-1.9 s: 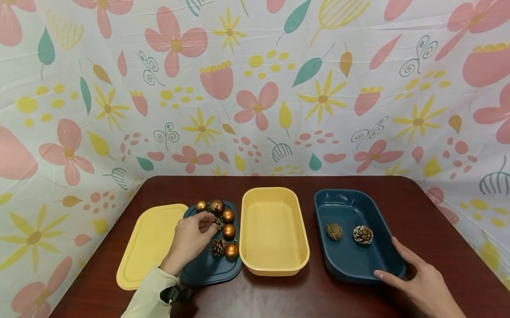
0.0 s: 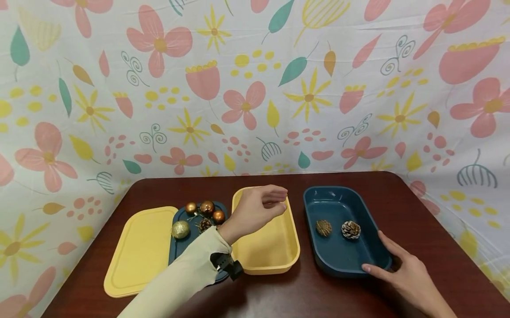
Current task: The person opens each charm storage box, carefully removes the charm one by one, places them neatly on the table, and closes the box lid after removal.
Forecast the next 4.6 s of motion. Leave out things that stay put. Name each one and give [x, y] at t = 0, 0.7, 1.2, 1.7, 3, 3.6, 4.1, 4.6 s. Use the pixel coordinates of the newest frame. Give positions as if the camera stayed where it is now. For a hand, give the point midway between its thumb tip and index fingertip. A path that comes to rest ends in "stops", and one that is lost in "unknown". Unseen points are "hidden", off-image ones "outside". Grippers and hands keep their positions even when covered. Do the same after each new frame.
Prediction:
golden brown pine cone: [324, 228] [324, 228] [324, 228] [324, 228] [324, 233] [324, 234] [332, 230] [339, 215]
left hand: [295, 198] [316, 200] [332, 204] [345, 214] [334, 229] [334, 234] [340, 230] [348, 215]

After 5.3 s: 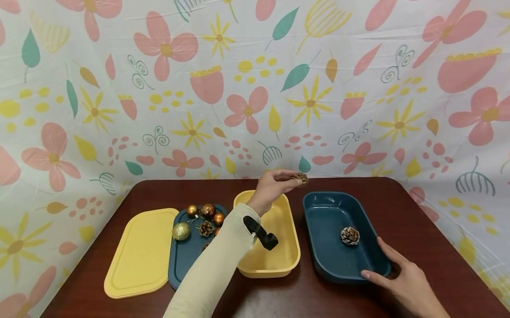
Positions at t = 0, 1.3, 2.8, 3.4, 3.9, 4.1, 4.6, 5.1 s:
golden brown pine cone: [301, 179] [207, 205] [194, 247] stops
left hand: [308, 179] [215, 202] [202, 238] [218, 229] [253, 225] [272, 217] [307, 213] [330, 211]

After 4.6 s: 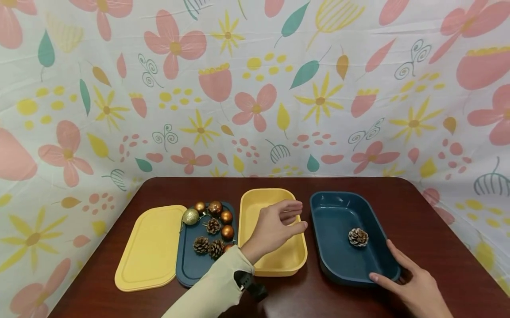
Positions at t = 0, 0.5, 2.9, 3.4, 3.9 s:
left hand: [314, 214] [339, 212] [371, 241] [364, 241] unknown

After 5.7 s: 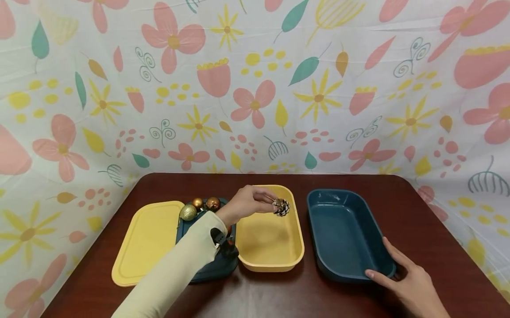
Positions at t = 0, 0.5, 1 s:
white-tipped pine cone: [280, 208] [248, 213] [209, 220]
left hand: [285, 204] [254, 210] [213, 216]

